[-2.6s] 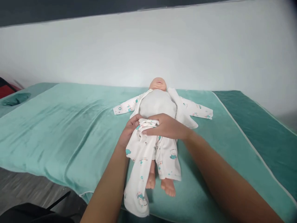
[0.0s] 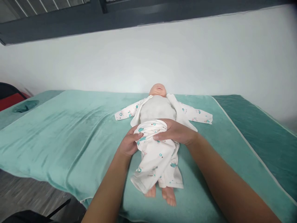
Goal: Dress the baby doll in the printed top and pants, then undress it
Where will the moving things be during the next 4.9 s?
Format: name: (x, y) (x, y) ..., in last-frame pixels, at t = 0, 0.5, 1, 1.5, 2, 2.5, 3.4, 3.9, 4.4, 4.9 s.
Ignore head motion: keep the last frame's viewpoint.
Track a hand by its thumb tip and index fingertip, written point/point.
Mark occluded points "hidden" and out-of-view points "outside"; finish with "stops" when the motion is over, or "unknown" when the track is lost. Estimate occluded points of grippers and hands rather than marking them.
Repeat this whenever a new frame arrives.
white printed baby pants: (157, 152) (156, 167) (166, 180) (167, 185) (165, 183) (167, 180) (153, 163) (152, 150) (156, 150) (158, 151)
left hand: (144, 134)/(149, 128) (150, 152)/(151, 143) (156, 188)/(156, 178) (153, 220)/(150, 211) (145, 198)/(146, 190) (152, 196)/(153, 182) (137, 143)/(137, 139) (137, 128)/(138, 125) (133, 127)/(134, 125) (138, 111)/(138, 111)
right hand: (153, 140)/(143, 129) (150, 152)/(153, 144) (158, 156)/(156, 153) (162, 160)/(158, 160) (160, 162)/(160, 159) (159, 160)/(161, 156) (156, 151)/(159, 149) (156, 136)/(155, 136) (159, 128)/(160, 124) (183, 110)/(185, 109)

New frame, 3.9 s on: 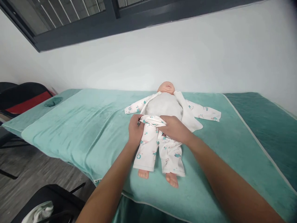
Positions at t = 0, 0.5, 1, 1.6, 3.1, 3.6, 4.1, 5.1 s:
white printed baby pants: (157, 142) (160, 142) (161, 143) (161, 143) (162, 146) (161, 145) (161, 141) (160, 140)
white printed baby top: (185, 110) (185, 110) (185, 110) (187, 109) (187, 100) stops
left hand: (143, 121)/(144, 119) (140, 120)/(141, 118) (145, 106)/(145, 106) (130, 106)/(128, 107) (148, 123)/(145, 124) (147, 119)/(145, 120) (140, 113)/(140, 114) (150, 111)/(150, 109)
right hand: (159, 128)/(159, 128) (163, 121)/(164, 118) (189, 106)/(191, 105) (195, 105)/(198, 109) (171, 126)/(172, 124) (168, 120)/(169, 122) (179, 107)/(184, 108) (176, 113)/(177, 113)

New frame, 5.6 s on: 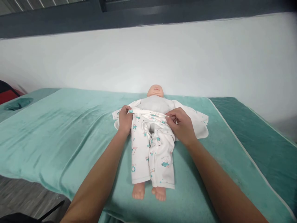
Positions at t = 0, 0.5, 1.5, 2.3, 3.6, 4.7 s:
left hand: (131, 115)/(129, 111) (135, 115)/(136, 113) (142, 116)/(144, 113) (142, 117)/(145, 117) (141, 113)/(146, 111) (138, 115)/(138, 113)
right hand: (171, 118)/(167, 118) (161, 123)/(165, 123) (170, 114)/(174, 119) (169, 121)/(172, 118) (165, 118)/(165, 111) (174, 117)/(175, 112)

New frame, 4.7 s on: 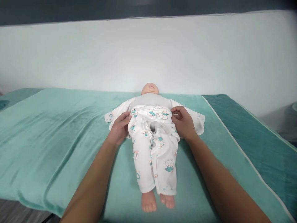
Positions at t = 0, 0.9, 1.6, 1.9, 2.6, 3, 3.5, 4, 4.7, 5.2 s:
left hand: (133, 117)/(133, 115) (137, 118)/(141, 112) (135, 109)/(136, 112) (135, 103)/(134, 107) (138, 109)/(137, 112) (132, 102)/(134, 104) (141, 109)/(137, 109) (139, 103)/(138, 105) (131, 101)/(130, 103) (131, 113)/(133, 112)
right hand: (172, 117)/(172, 112) (166, 118)/(170, 118) (159, 104)/(163, 106) (163, 102)/(166, 105) (161, 105)/(161, 104) (161, 106)/(163, 108) (161, 106)/(163, 107) (159, 105)/(161, 106) (158, 102)/(161, 108) (164, 117)/(165, 116)

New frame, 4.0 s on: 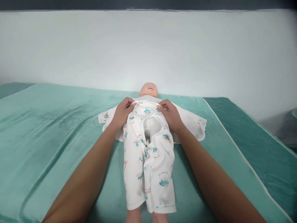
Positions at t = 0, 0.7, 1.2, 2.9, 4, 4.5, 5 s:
left hand: (136, 104)/(135, 106) (128, 102)/(127, 104) (128, 115)/(129, 114) unknown
right hand: (158, 107)/(160, 109) (157, 104)/(161, 111) (163, 121)/(164, 119) unknown

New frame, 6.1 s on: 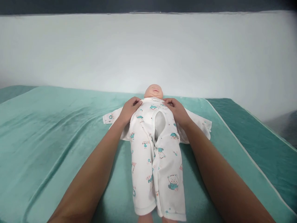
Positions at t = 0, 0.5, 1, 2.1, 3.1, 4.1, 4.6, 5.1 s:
white printed baby pants: (156, 152) (156, 150) (154, 149) (155, 152) (155, 152) (155, 152) (157, 150) (154, 145)
left hand: (142, 102)/(142, 104) (138, 100)/(139, 102) (137, 109)/(143, 103) (123, 159)/(128, 155) (119, 161)/(127, 157) (128, 158)/(133, 144) (141, 149)/(146, 141) (143, 146)/(144, 141)
right hand: (163, 103)/(165, 105) (160, 99)/(163, 101) (168, 107)/(161, 102) (180, 207)/(177, 209) (151, 206)/(146, 212) outside (174, 150)/(169, 144) unknown

